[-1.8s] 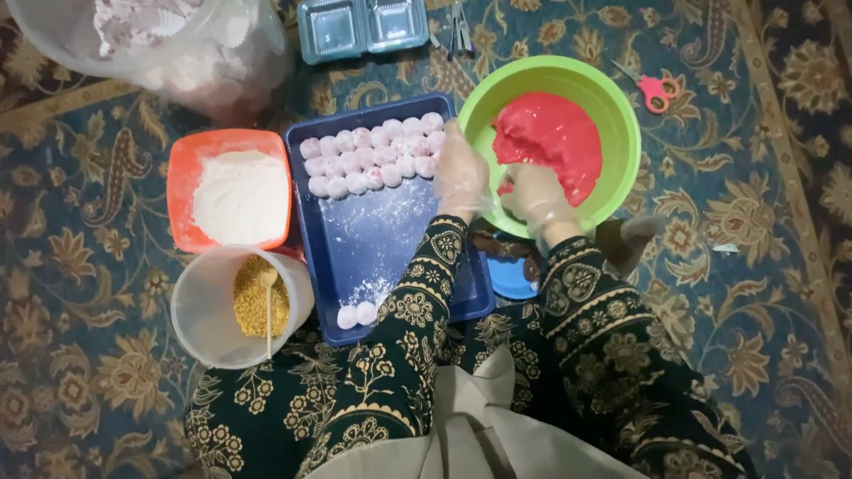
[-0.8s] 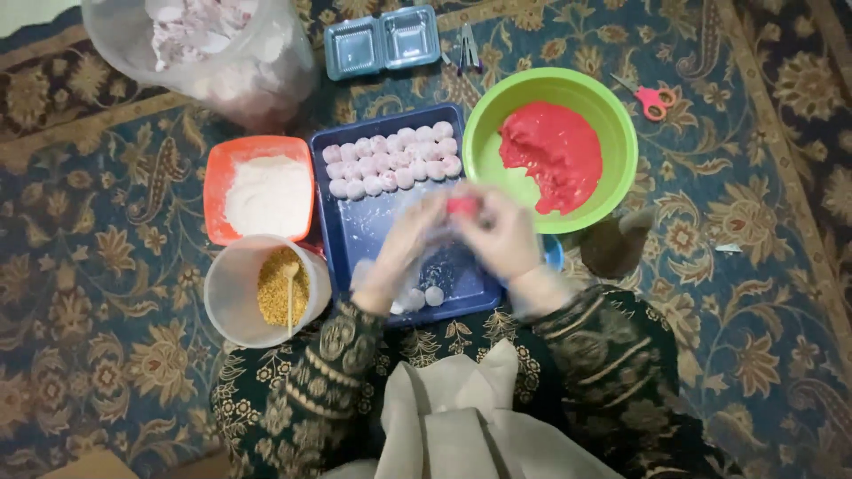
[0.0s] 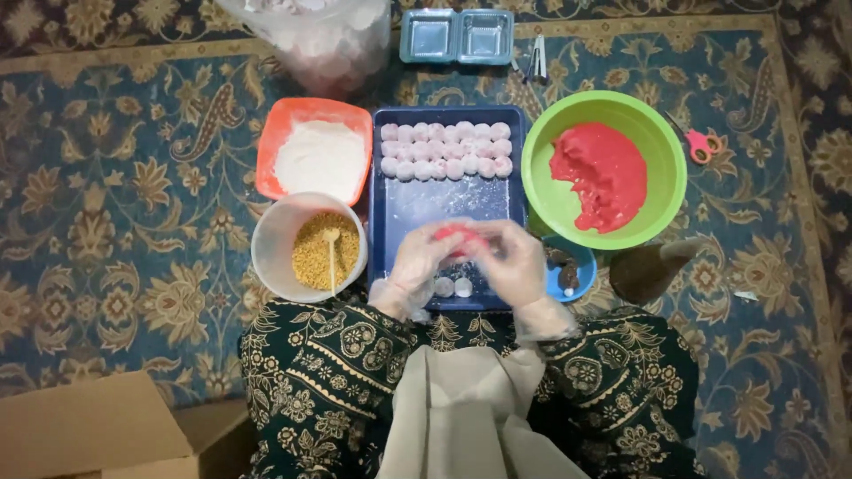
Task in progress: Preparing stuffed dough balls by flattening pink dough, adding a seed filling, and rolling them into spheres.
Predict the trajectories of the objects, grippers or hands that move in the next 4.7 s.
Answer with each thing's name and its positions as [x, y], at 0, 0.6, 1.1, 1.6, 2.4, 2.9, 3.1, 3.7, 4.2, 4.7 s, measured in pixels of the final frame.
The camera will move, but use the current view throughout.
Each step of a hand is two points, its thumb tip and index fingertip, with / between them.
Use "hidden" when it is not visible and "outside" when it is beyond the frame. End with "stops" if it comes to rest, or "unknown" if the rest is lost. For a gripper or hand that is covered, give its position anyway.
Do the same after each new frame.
pink dough piece: [457, 238] [461, 238] [459, 222] [452, 235] [438, 209] [461, 233] [458, 234] [439, 215] [411, 214] [367, 239]
left hand: [471, 230]/[467, 221] [473, 244]/[462, 207] [446, 213]/[457, 213] [472, 242]/[467, 231] [427, 191]/[436, 194] [465, 235]/[471, 213] [465, 237]/[463, 198] [432, 202]/[440, 201] [379, 199]/[407, 193] [382, 251]/[380, 223]
right hand: [466, 240]/[470, 229] [460, 244]/[473, 234] [506, 215]/[513, 185] [469, 245]/[471, 242] [601, 192]/[606, 189] [477, 213]/[479, 196] [454, 232]/[453, 223] [445, 208]/[457, 187] [453, 197]/[441, 213] [355, 256]/[383, 225]

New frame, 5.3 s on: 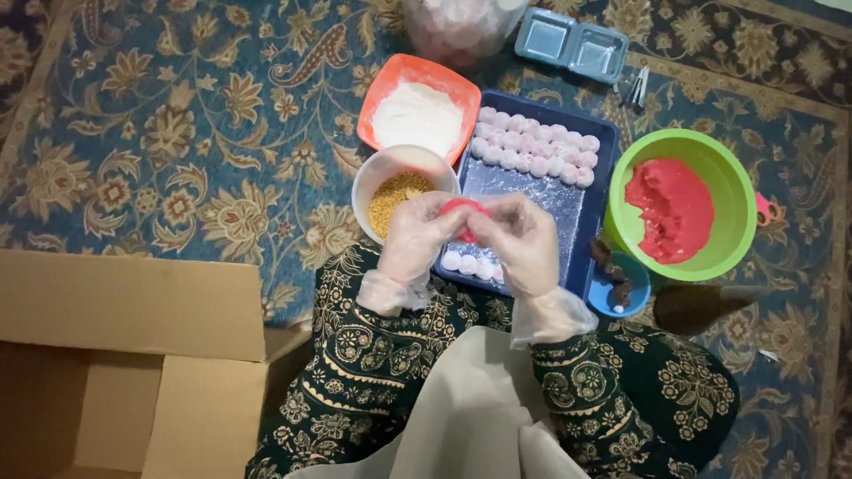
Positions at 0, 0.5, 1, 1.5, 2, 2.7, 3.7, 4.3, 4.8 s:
pink dough piece: [463, 212] [404, 180] [365, 165] [364, 166] [385, 180] [409, 182] [414, 181] [410, 184] [402, 174]
small beige spoon: hidden hidden hidden hidden [421, 182] hidden hidden [403, 185] [403, 185]
left hand: [474, 208]/[469, 202] [381, 176]/[383, 175] [376, 183]/[361, 154] [371, 182]/[354, 160] [388, 203]/[382, 164] [425, 212]/[423, 168] [413, 187]/[420, 186] [401, 171]/[401, 176] [395, 161]/[393, 167]
right hand: [460, 216]/[476, 206] [458, 168]/[456, 167] [423, 200]/[427, 206] [405, 218]/[404, 223] [439, 197]/[426, 182] [400, 192]/[417, 169] [405, 195]/[409, 178] [405, 162]/[418, 147] [398, 174]/[411, 171]

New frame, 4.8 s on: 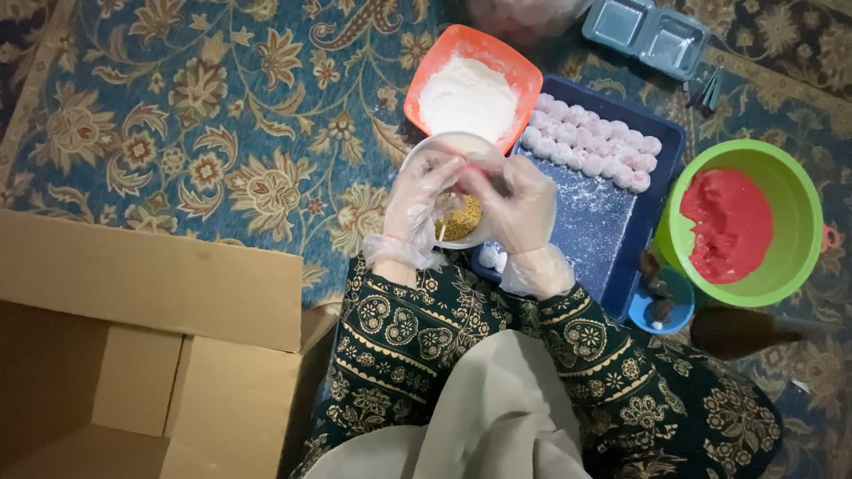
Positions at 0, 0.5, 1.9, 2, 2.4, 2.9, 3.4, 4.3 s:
pink dough piece: [465, 170] [472, 164] [489, 182] [501, 173] [517, 116] [465, 93] [456, 61] hidden
left hand: [457, 154]/[451, 159] [470, 169]/[469, 171] [502, 205]/[477, 121] [497, 199]/[469, 123] [457, 89]/[449, 84] [419, 63]/[420, 59] [414, 75]/[419, 65] [416, 68]/[421, 61]
right hand: [463, 171]/[477, 168] [475, 166]/[485, 155] [503, 161]/[496, 161] [513, 154]/[509, 154] [520, 101]/[525, 95] [469, 121]/[477, 104] [465, 77]/[463, 53] [486, 131]/[477, 131]

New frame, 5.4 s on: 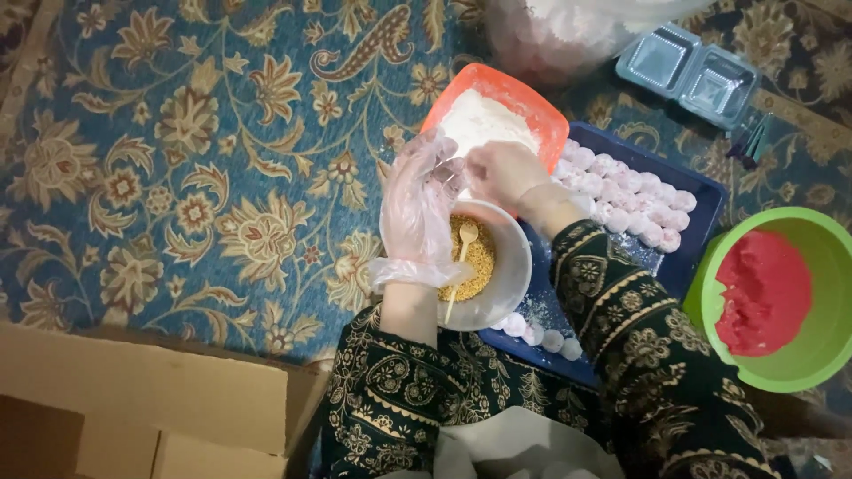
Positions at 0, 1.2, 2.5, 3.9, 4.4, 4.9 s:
pink dough piece: hidden hidden hidden [806, 321] [842, 356] [666, 350]
left hand: [424, 151]/[428, 138] [567, 356]/[563, 355] [689, 313]/[681, 311] [707, 319]/[698, 315] [777, 352]/[792, 336] [681, 356]/[659, 333]
right hand: [474, 174]/[476, 168] [585, 366]/[583, 354] [751, 321]/[742, 322] [792, 332]/[793, 313] outside [687, 366]/[731, 340]

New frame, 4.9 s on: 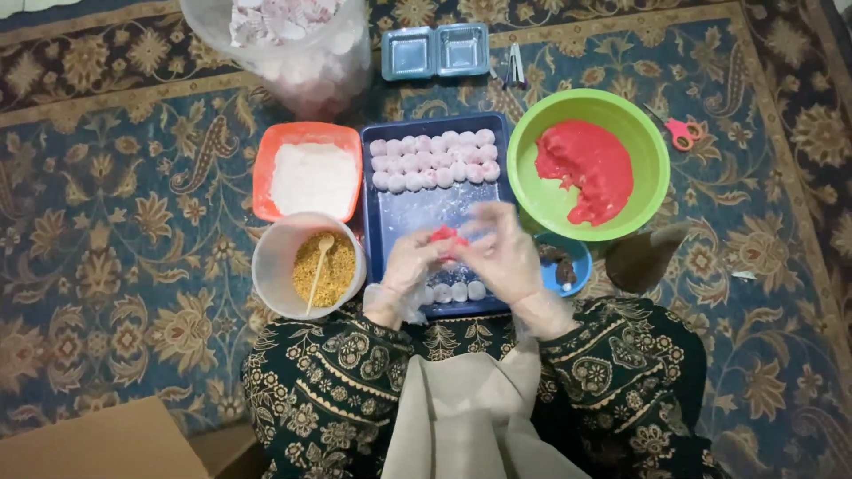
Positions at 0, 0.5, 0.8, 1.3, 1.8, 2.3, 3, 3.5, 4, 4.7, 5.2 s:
pink dough piece: [446, 241] [456, 236] [443, 235] [441, 222] [436, 223] [440, 227] [442, 212] [441, 220] [453, 218] stops
left hand: [458, 239]/[453, 233] [463, 240]/[469, 221] [449, 221]/[451, 222] [451, 224]/[449, 216] [456, 217]/[456, 231] [461, 219]/[473, 230] [439, 201]/[462, 211] [453, 223]/[450, 208] [452, 223]/[455, 213] [453, 227]/[446, 215] [452, 224]/[449, 217]
right hand: [450, 243]/[477, 208] [457, 233]/[467, 230] [452, 230]/[449, 218] [452, 223]/[452, 214] [444, 238]/[449, 230] [439, 230]/[443, 227] [443, 220]/[443, 206] [437, 223]/[450, 205] [465, 195]/[454, 204] [454, 205]/[455, 203] [461, 195]/[451, 207]

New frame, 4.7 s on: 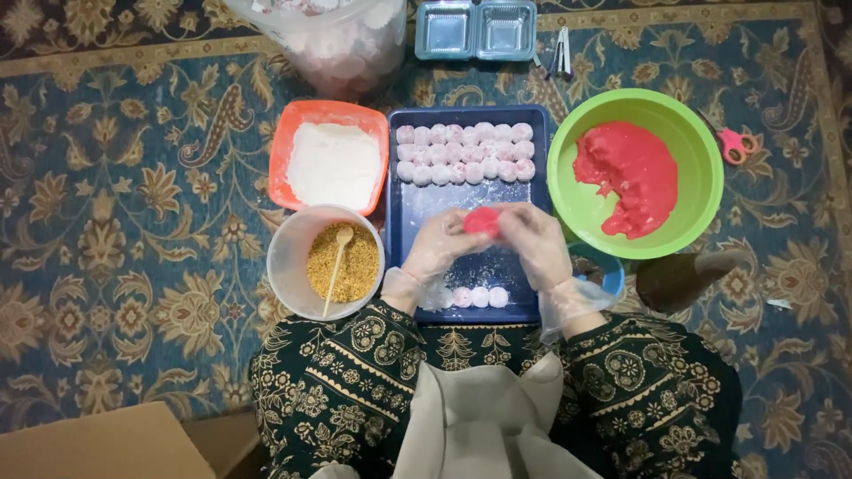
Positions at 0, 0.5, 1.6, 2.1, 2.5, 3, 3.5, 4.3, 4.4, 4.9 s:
pink dough piece: [482, 221] [487, 225] [489, 225] [493, 227] [425, 230] [212, 258] [271, 246] [281, 252] [290, 253] [311, 249]
small beige spoon: [337, 262] [337, 262] [337, 262] [337, 262] [337, 262] [330, 240] [319, 253] [316, 271] [312, 259] [320, 258]
left hand: [490, 234]/[481, 218] [491, 232]/[485, 222] [489, 234]/[491, 223] [491, 245]/[494, 216] [403, 217]/[409, 220] [217, 270]/[204, 263] [271, 257]/[265, 232] [283, 268]/[281, 238] [294, 267]/[293, 237] [306, 267]/[309, 230]
right hand: [496, 212]/[496, 209] [507, 203]/[492, 214] [510, 206]/[499, 211] [538, 197]/[509, 208] [456, 212]/[452, 207] [321, 267]/[340, 268] [335, 254]/[341, 260] [331, 285]/[325, 276] [332, 274]/[321, 266] [318, 271]/[319, 242]

